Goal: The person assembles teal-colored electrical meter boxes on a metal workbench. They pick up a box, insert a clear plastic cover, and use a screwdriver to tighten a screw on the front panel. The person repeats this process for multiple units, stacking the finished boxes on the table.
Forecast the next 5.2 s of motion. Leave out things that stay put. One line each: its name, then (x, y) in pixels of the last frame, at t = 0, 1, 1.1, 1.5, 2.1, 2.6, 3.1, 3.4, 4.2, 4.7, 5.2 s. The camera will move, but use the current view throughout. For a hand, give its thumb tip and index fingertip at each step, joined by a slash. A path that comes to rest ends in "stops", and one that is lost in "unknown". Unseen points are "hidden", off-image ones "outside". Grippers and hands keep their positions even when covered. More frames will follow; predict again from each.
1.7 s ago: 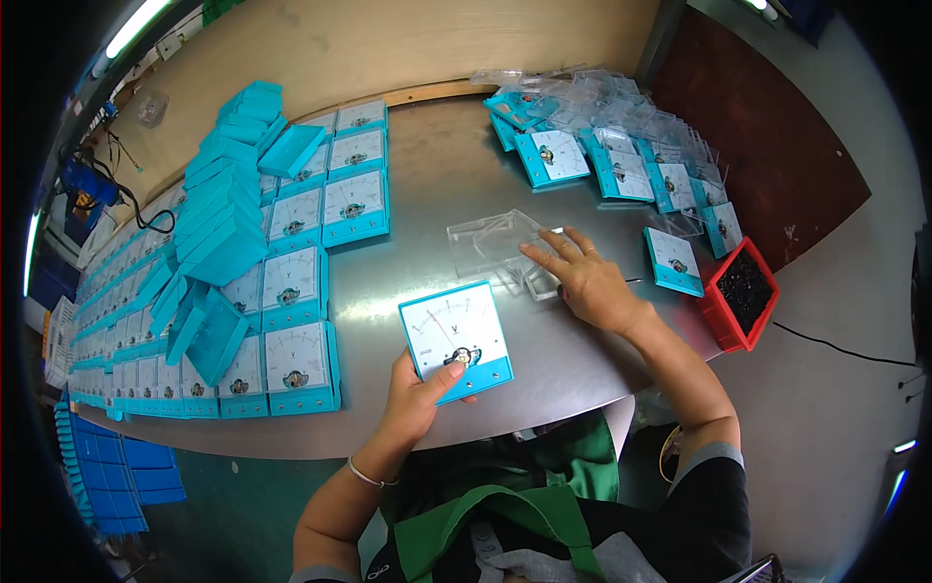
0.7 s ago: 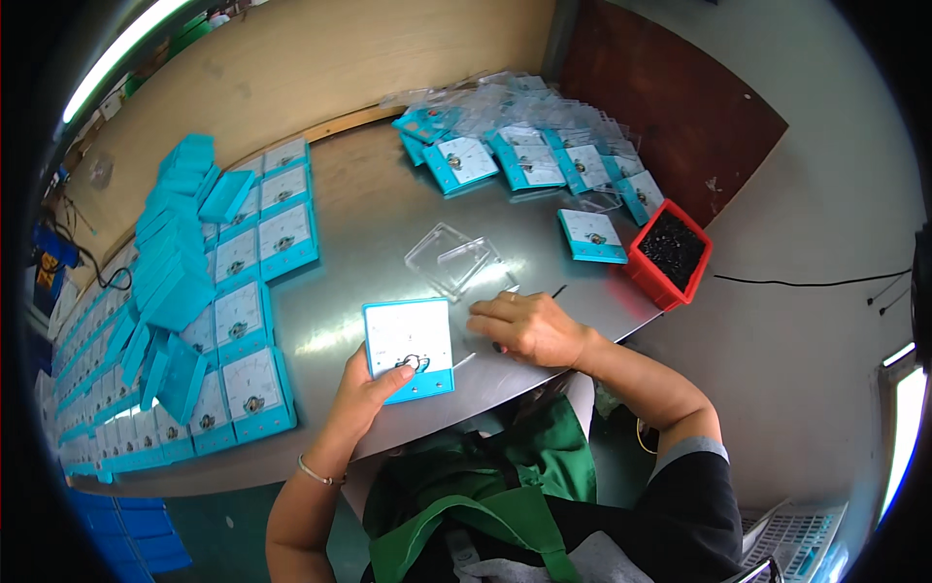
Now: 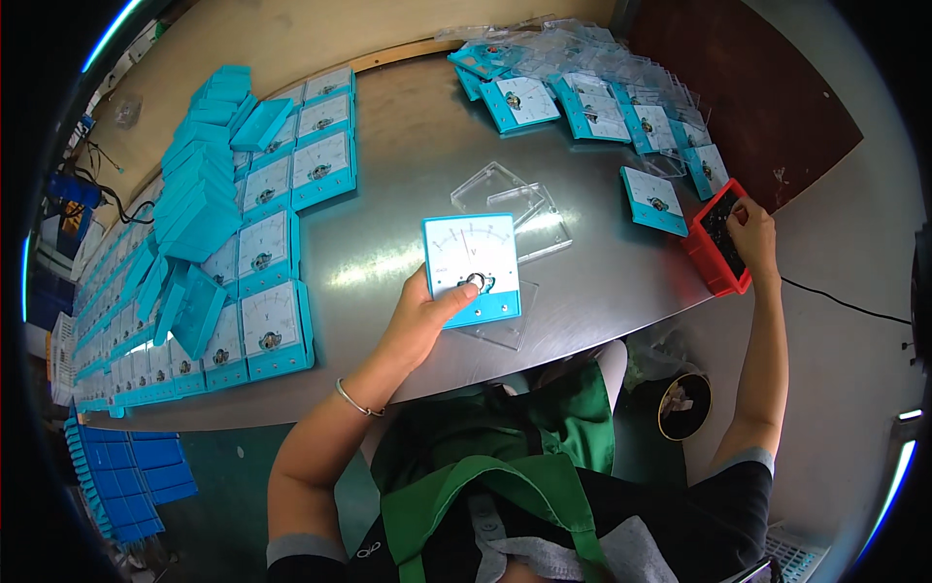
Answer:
teal voltmeter with white dial: (472, 268) (424, 266) (424, 266) (414, 266) (418, 265) (417, 266) (404, 327) (410, 329) (440, 341) (454, 355) (378, 293)
red-handled screwdriver: hidden (514, 324) (514, 324) (495, 294) (514, 283) (507, 289) (529, 318) (572, 291) (497, 346) (481, 332) (463, 316)
clear plastic cover: (498, 315) (470, 314) (471, 314) (476, 307) (468, 309) (468, 309) (489, 297) (516, 264) (440, 328) (453, 340) (365, 293)
left hand: (469, 290)/(464, 259) (431, 278)/(431, 260) (430, 278)/(431, 261) (433, 281)/(429, 260) (433, 280)/(425, 258) (432, 283)/(424, 262) (401, 355)/(403, 323) (397, 347)/(412, 326) (428, 358)/(443, 333) (435, 391)/(450, 351) (369, 350)/(305, 283)
right hand: (730, 220)/(730, 215) (497, 333)/(496, 326) (498, 334)/(497, 328) (491, 328)/(492, 295) (484, 268)/(475, 256) (475, 280)/(473, 275) (510, 338)/(483, 299) (540, 311)/(533, 252) (475, 367)/(447, 325) (469, 391)/(457, 375) (418, 335)/(431, 309)

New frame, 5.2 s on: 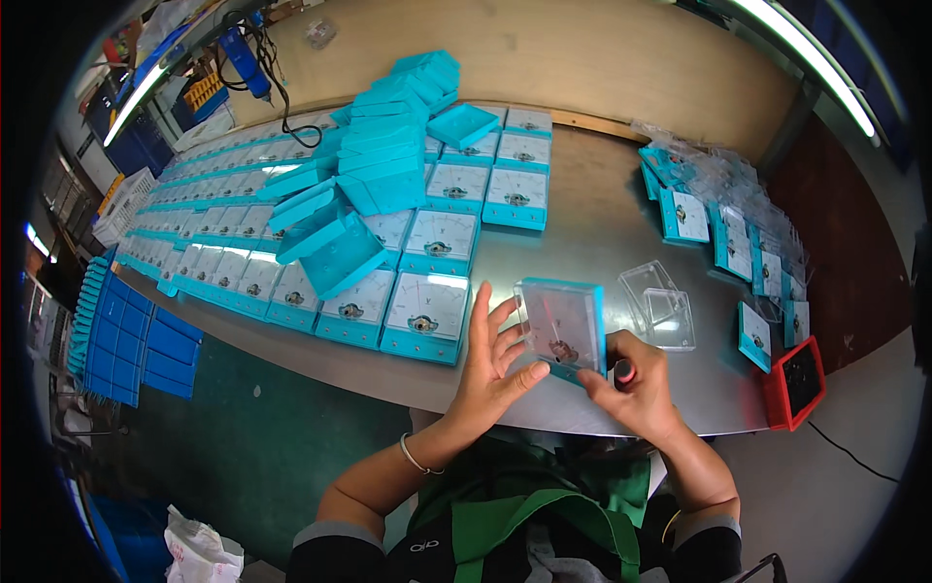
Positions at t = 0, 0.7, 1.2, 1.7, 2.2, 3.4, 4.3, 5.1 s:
teal voltmeter with white dial: (562, 329) (461, 425) (505, 389) (528, 372) (549, 385) (548, 321) (514, 253) (514, 253)
teal voltmeter with white dial: (754, 335) (754, 335) (754, 335) (754, 335) (754, 335) (754, 335) (597, 345) (588, 390)
red-handled screwdriver: (625, 375) (422, 268) (600, 406) (616, 397) (606, 403) (604, 309) (628, 402) (669, 378)
clear plastic cover: (555, 325) (423, 418) (479, 374) (510, 360) (538, 369) (552, 310) (514, 242) (514, 242)
teal plastic back casing: (342, 257) (358, 268) (579, 335) (584, 352) (579, 376) (540, 358) (512, 284) (512, 284)
left hand: (549, 373)/(495, 290) (423, 473)/(466, 349) (503, 410)/(508, 325) (543, 386)/(525, 311) (575, 411)/(547, 317) (541, 383)/(559, 339) (585, 354)/(602, 353) (593, 399)/(596, 393)
right hand: (582, 376)/(600, 360) (404, 274)/(397, 269) (573, 410)/(564, 386) (606, 381)/(589, 321) (581, 430)/(582, 352) (582, 305)/(593, 304) (620, 401)/(621, 384) (684, 362)/(676, 356)

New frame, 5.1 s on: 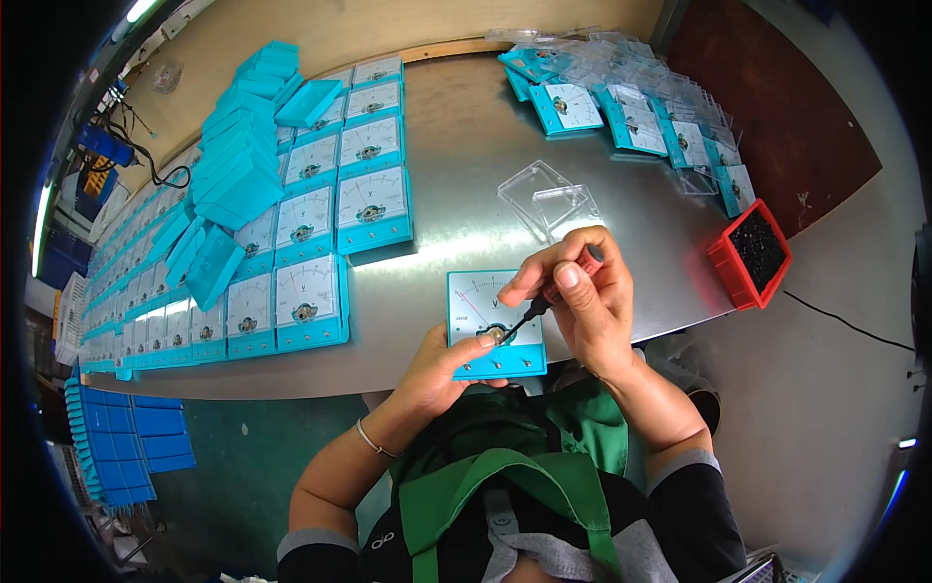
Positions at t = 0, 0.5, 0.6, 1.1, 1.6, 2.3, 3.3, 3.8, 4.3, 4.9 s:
teal voltmeter with white dial: (495, 324) (501, 335) (498, 342) (474, 340) (492, 357) (455, 289) (424, 299) (425, 304) (421, 294) (453, 271)
red-handled screwdriver: (555, 291) (590, 280) (600, 265) (530, 263) (543, 271) (708, 249) (632, 262) (542, 304) (522, 272) (559, 269)
clear plastic cover: (534, 195) (534, 195) (534, 195) (474, 234) (502, 284) (502, 284) (502, 284) (506, 287) (498, 284) (513, 283)
left hand: (492, 335)/(502, 325) (489, 344)/(500, 335) (484, 345)/(498, 336) (464, 347)/(478, 333) (492, 381)/(497, 357) (458, 311)/(458, 281) (424, 323)/(423, 291) (424, 328)/(425, 297) (414, 319)/(422, 285) (440, 282)/(456, 264)
right hand: (565, 268)/(558, 262) (607, 239)/(595, 230) (578, 249)/(574, 238) (503, 270)/(505, 238) (508, 282)/(505, 267) (696, 236)/(699, 230) (617, 270)/(606, 261) (530, 317)/(527, 311) (503, 307)/(496, 262) (532, 242)/(525, 232)

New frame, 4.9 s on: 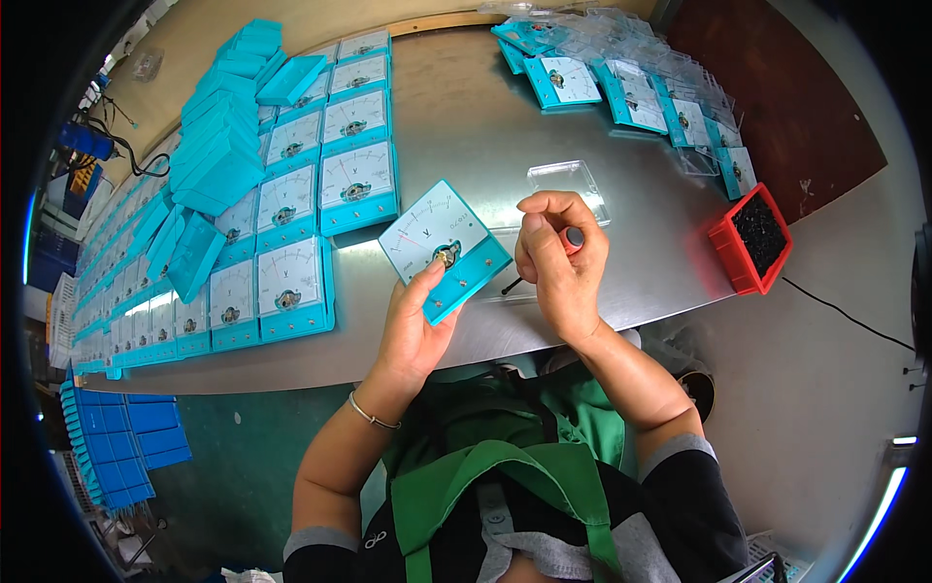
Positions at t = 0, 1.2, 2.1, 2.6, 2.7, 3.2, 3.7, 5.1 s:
teal voltmeter with white dial: (444, 251) (481, 310) (470, 319) (492, 331) (497, 330) (455, 332) (440, 335) (254, 401)
red-handled screwdriver: (559, 249) (549, 302) (563, 308) (562, 353) (562, 339) hidden hidden hidden
clear plastic cover: (510, 264) (484, 292) (477, 302) (492, 315) (498, 315) (455, 316) (440, 319) (240, 412)
teal plastic back casing: (195, 257) (195, 257) (195, 257) (195, 257) (195, 257) (195, 257) (195, 257) (214, 267)
left hand: (430, 262)/(448, 243) (415, 294)/(472, 291) (459, 340)/(472, 311) (476, 363)/(488, 326) (478, 364)/(493, 324) (427, 364)/(446, 326) (408, 369)/(433, 331) (235, 433)/(224, 345)
right hand: (531, 220)/(522, 209) (520, 346)/(501, 288) (525, 322)/(527, 258) (543, 320)/(525, 328) (527, 332)/(514, 336) (472, 355)/(460, 346) (454, 363)/(445, 354) (271, 270)/(257, 263)

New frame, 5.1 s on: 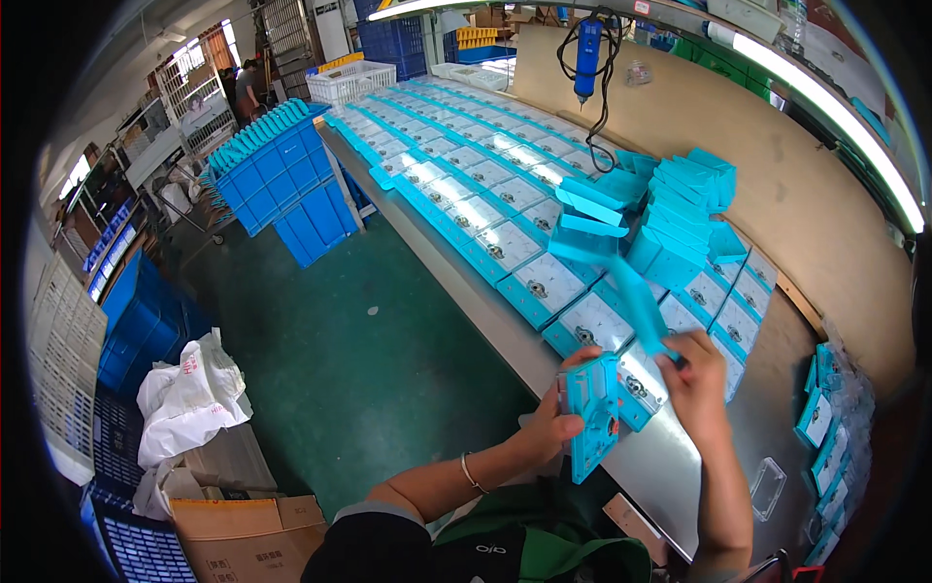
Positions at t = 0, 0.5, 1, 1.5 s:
teal voltmeter with white dial: (591, 415) (681, 490) (696, 482) (694, 488)
red-handled screwdriver: hidden (739, 521) (709, 539) hidden
clear plastic cover: (565, 402) (675, 471) (691, 464) (689, 471)
teal plastic back casing: (639, 306) (745, 471) (727, 489) (717, 495)
left hand: (576, 422)/(593, 350) (693, 491)/(709, 446) (703, 493)/(714, 433) (700, 502)/(711, 438)
right hand: (662, 361)/(667, 349) (722, 509)/(738, 482) (735, 508)/(726, 471) (715, 520)/(717, 477)

